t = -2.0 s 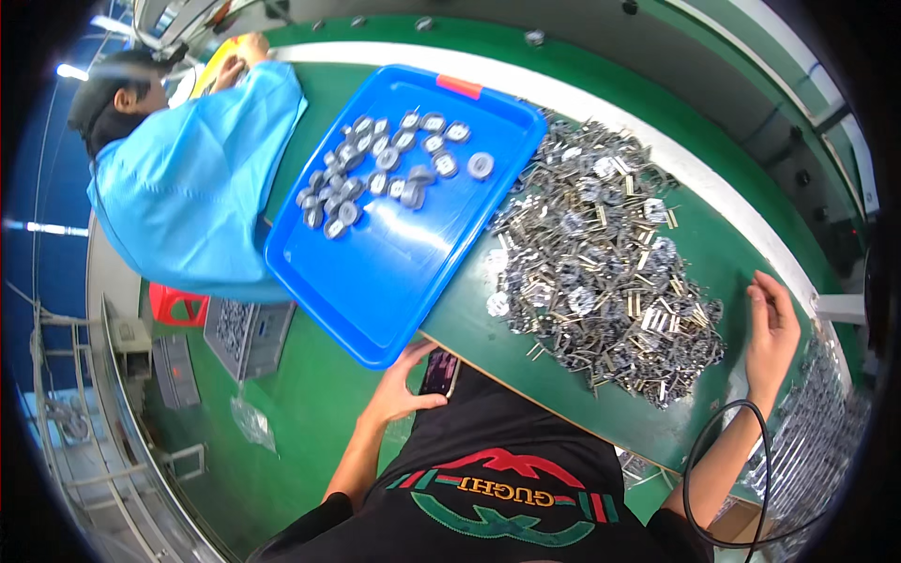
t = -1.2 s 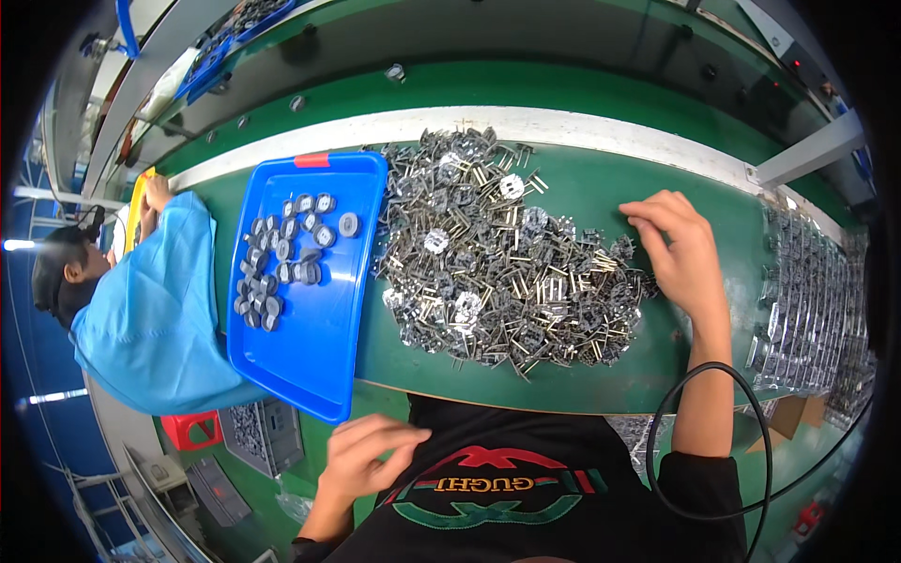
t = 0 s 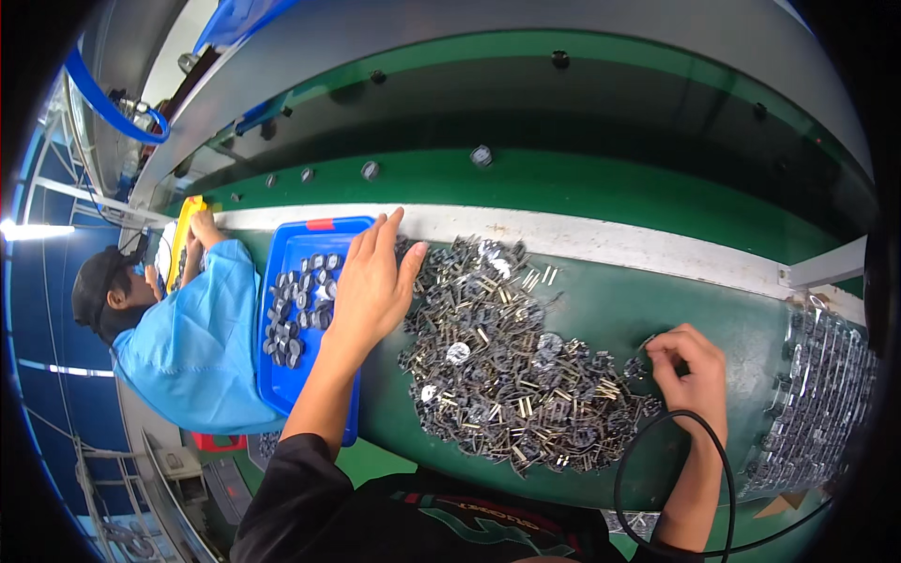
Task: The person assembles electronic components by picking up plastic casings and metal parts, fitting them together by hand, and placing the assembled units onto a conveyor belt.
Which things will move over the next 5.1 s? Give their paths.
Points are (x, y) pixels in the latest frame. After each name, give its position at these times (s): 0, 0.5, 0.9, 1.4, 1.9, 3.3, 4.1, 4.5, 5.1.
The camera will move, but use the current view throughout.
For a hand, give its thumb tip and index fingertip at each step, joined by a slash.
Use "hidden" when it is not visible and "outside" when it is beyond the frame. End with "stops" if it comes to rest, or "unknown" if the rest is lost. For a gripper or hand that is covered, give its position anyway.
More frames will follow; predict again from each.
round grey plastic casing: (481, 156) (481, 156) (503, 176) (546, 290) (550, 324) (510, 96) (685, 133) stops
round grey plastic casing: (370, 170) (370, 170) (370, 170) (370, 170) (370, 170) (370, 170) (573, 284) (571, 304) (563, 303)
pronged metal insert: (650, 346) (639, 326) (667, 327) (572, 313) (547, 324) hidden hidden hidden hidden
left hand: (418, 249)/(398, 214) (488, 160)/(487, 138) (519, 188)/(520, 151) (522, 314)/(528, 266) (544, 350)/(539, 281) (514, 101)/(506, 82) (550, 290)/(579, 254) (563, 333)/(582, 285) (560, 314)/(584, 280)
right hand: (659, 354)/(657, 345) (642, 351)/(649, 340) (664, 345)/(672, 334) (584, 309)/(584, 286) (559, 316)/(557, 307) (590, 318)/(582, 306) (595, 310)/(606, 296) (597, 313)/(606, 301) (592, 313)/(585, 288)

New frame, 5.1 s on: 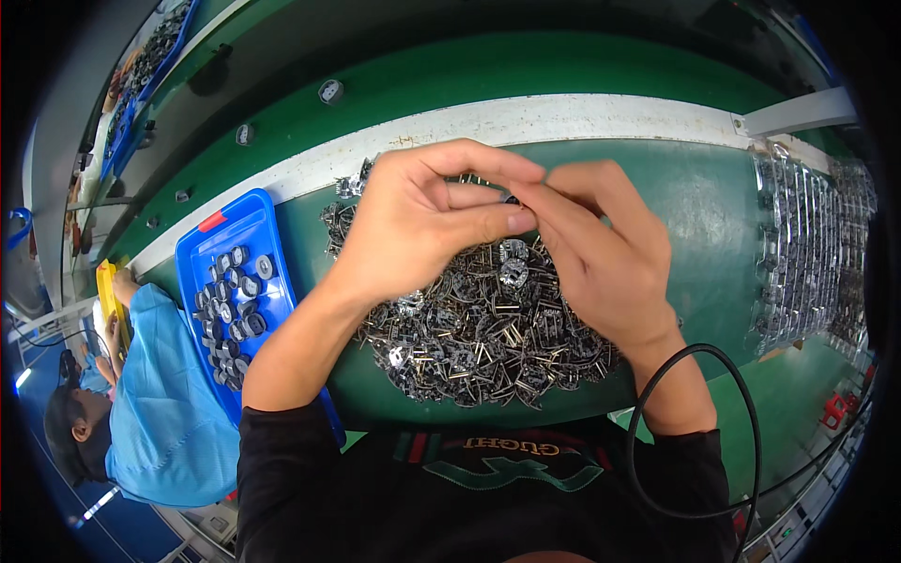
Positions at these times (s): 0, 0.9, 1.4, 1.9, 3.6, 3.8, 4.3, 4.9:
round grey plastic casing: (514, 203) (372, 26) (392, 18) outside stops
round grey plastic casing: (331, 91) (331, 91) (331, 91) (331, 91) (530, 48) (542, 45) (581, 50) (669, 65)
round grey plastic casing: (245, 135) (245, 135) (245, 135) (245, 135) (245, 135) (245, 135) (245, 135) (463, 60)
pronged metal insert: hidden hidden hidden hidden (547, 51) (554, 50) (578, 52) (666, 60)
left hand: (515, 217)/(530, 168) (396, 80)/(361, 38) (409, 33)/outside (411, 27)/(411, 6) (550, 71)/(538, 45) (557, 71)/(544, 47) (574, 63)/(561, 36) (457, 69)/(466, 45)
right hand: (554, 204)/(539, 177) (532, 189)/(502, 165) (535, 205)/(510, 186) (550, 207)/(533, 193) (561, 41)/(558, 38) (564, 41)/(560, 38) (587, 46)/(578, 34) (628, 220)/(620, 207)

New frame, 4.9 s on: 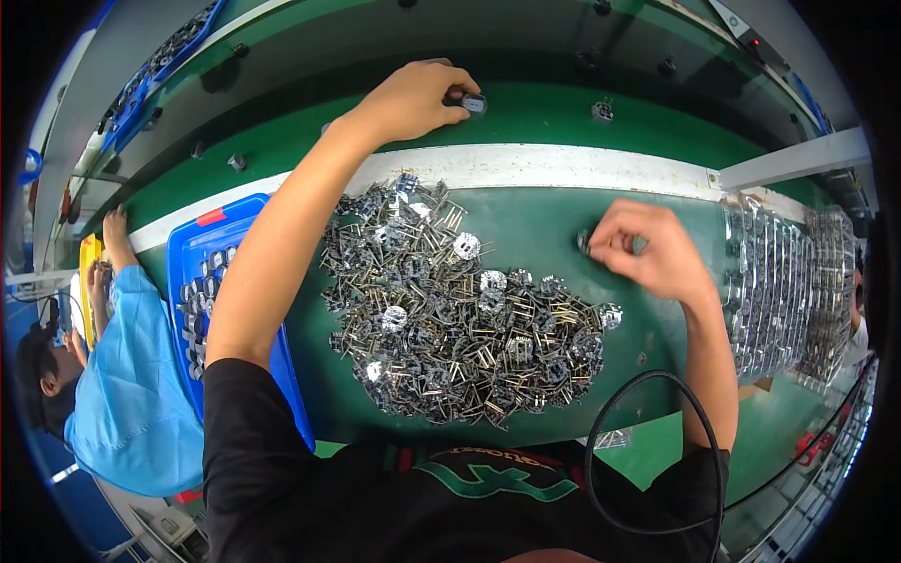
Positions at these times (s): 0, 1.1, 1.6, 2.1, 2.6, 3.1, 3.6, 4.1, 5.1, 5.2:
round grey plastic casing: (474, 104) (516, 103) (743, 142) stops
round grey plastic casing: (327, 128) (327, 128) (411, 118) (417, 121) (457, 98) (470, 93) (491, 98) (470, 56) (621, 54) (621, 54)
round grey plastic casing: (237, 162) (237, 162) (237, 162) (237, 162) (237, 162) (237, 162) (237, 162) (237, 162) (453, 125) (458, 125)
pronged metal insert: (586, 242) (517, 105) (599, 104) (599, 104) (599, 104) (599, 104) (599, 104) (599, 104) hidden hidden
pronged metal insert: hidden hidden hidden (493, 153) (501, 105) (490, 95) (509, 100) hidden hidden hidden
pronged metal insert: hidden hidden hidden hidden hidden hidden hidden hidden (491, 183) (491, 157)
left hand: (462, 111)/(474, 89) (533, 125)/(522, 99) (398, 120)/(429, 97) (409, 129)/(425, 101) (476, 118)/(474, 84) (493, 116)/(483, 85) (510, 112)/(500, 94) (488, 73)/(470, 55) (465, 139)/(469, 105) (470, 137)/(476, 106)
right hand: (601, 261)/(594, 249) (535, 97)/(532, 94) (478, 191)/(471, 172) (496, 157)/(489, 147) (501, 95)/(504, 93) (496, 79)/(500, 77) (519, 89)/(519, 87) (511, 191)/(481, 176) (516, 169)/(507, 151) (514, 146)/(510, 133)

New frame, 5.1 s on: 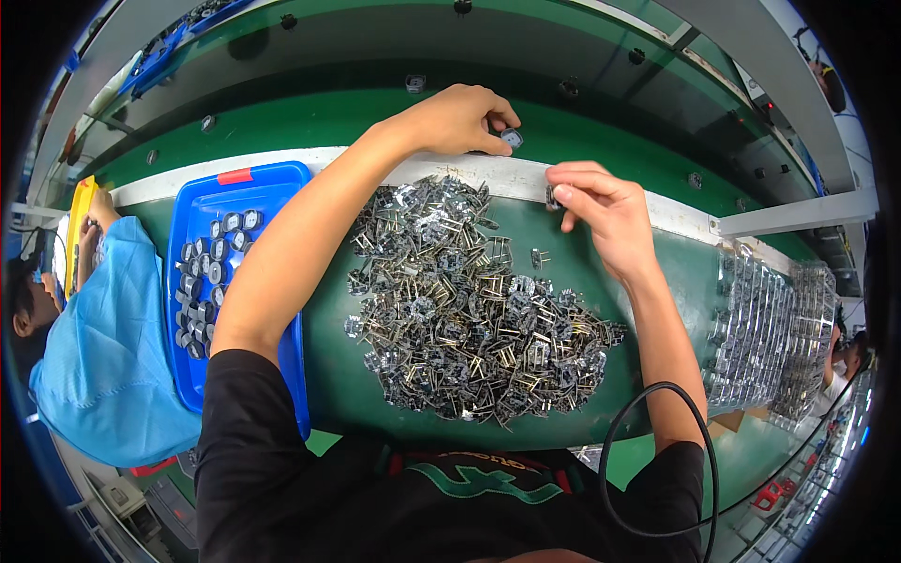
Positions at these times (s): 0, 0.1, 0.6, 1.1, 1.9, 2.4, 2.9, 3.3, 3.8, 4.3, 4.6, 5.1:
round grey plastic casing: (511, 138) (516, 138) (534, 130) (563, 130) (649, 100) stops
round grey plastic casing: (415, 83) (415, 83) (415, 83) (415, 83) (517, 88) (540, 98) (560, 102) (575, 108) (603, 115) (517, 46) stops
round grey plastic casing: (208, 124) (208, 124) (208, 124) (208, 124) (208, 124) (208, 124) (208, 124) (208, 124) (208, 124) (208, 124) (265, 116) (373, 113)
pronged metal insert: (553, 196) (550, 173) (538, 136) (562, 132) (581, 68) (581, 68) hidden hidden hidden hidden hidden hidden
pronged metal insert: (539, 259) (539, 259) (539, 259) (539, 259) (555, 225) (566, 127) (551, 115) (565, 119) (588, 114) hidden hidden hidden
pronged metal insert: hidden hidden hidden hidden hidden hidden hidden hidden hidden hidden (493, 202) (514, 143)
left hand: (506, 154)/(512, 123) (511, 153)/(519, 125) (532, 150)/(535, 129) (563, 155)/(552, 130) (508, 95)/(503, 73) (533, 118)/(539, 86) (547, 123)/(556, 83) (561, 129)/(568, 96) (583, 123)/(585, 96) (505, 51)/(502, 26) (392, 77)/(384, 55) (414, 130)/(425, 102)
right hand: (556, 189)/(549, 172) (555, 169)/(552, 156) (549, 133)/(546, 128) (574, 143)/(570, 128) (566, 223)/(562, 211) (570, 123)/(567, 117) (563, 106)/(560, 103) (572, 112)/(568, 109) (602, 124)/(601, 102) (495, 189)/(481, 181) (515, 207)/(513, 196) (516, 160)/(515, 152)

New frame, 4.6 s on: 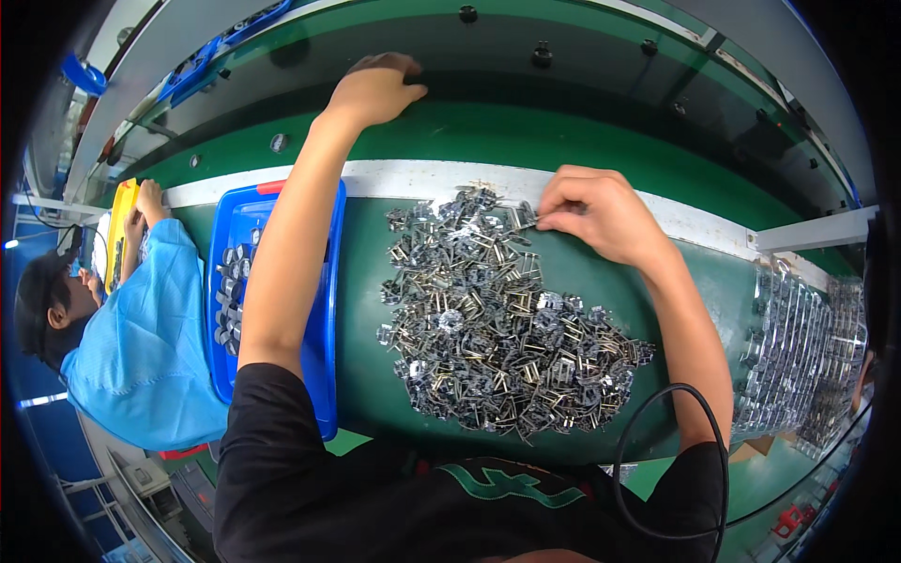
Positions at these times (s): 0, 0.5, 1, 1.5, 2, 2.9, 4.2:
round grey plastic casing: (358, 118) (420, 135) (424, 139) (416, 139) (427, 145) (492, 152) (521, 55)
pronged metal insert: (527, 218) (546, 158) (526, 132) (492, 138) (498, 146) (541, 150) hidden
left hand: (427, 90)/(419, 68) (450, 143)/(460, 116) (479, 151)/(477, 126) (483, 150)/(480, 129) (496, 159)/(490, 139) (535, 168)/(536, 139) (514, 72)/(501, 51)
right hand: (548, 223)/(546, 211) (549, 176)/(548, 168) (533, 125)/(532, 115) (501, 127)/(506, 123) (511, 135)/(513, 133) (553, 145)/(553, 140) (532, 238)/(528, 227)

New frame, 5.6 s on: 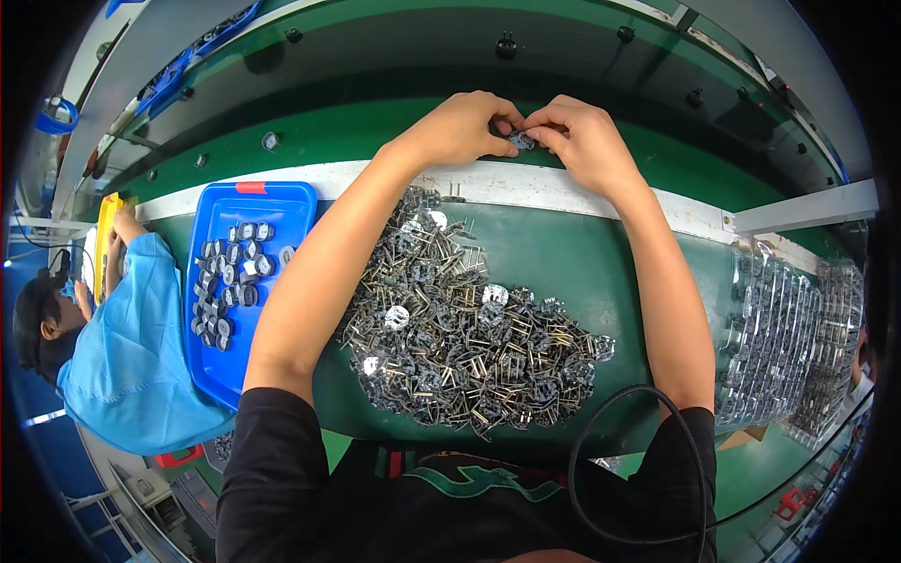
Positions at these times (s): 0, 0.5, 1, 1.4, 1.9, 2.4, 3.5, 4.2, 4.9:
round grey plastic casing: (520, 141) (540, 138) (557, 144) (555, 126) (427, 43) (453, 38) stops
round grey plastic casing: (270, 141) (270, 141) (270, 141) (270, 141) (320, 136) (372, 135) (504, 148) (504, 150) (510, 143)
pronged metal insert: (525, 139) (541, 138) (560, 144) (559, 125) (427, 40) (453, 35) stops
pronged metal insert: hidden hidden hidden hidden (452, 202) (511, 140) (547, 136) (530, 148) (530, 146)
left hand: (517, 154)/(518, 127) (534, 153)/(531, 128) (553, 158)/(540, 137) (548, 139)/(544, 117) (424, 50)/(418, 30) (372, 145)/(385, 120) (528, 160)/(523, 134) stops
right hand: (536, 130)/(530, 123) (551, 127)/(542, 120) (575, 140)/(563, 129) (571, 129)/(567, 100) (469, 202)/(467, 194) (513, 132)/(507, 128) (546, 121)/(540, 117) (538, 136)/(527, 129) (539, 139)/(533, 131)

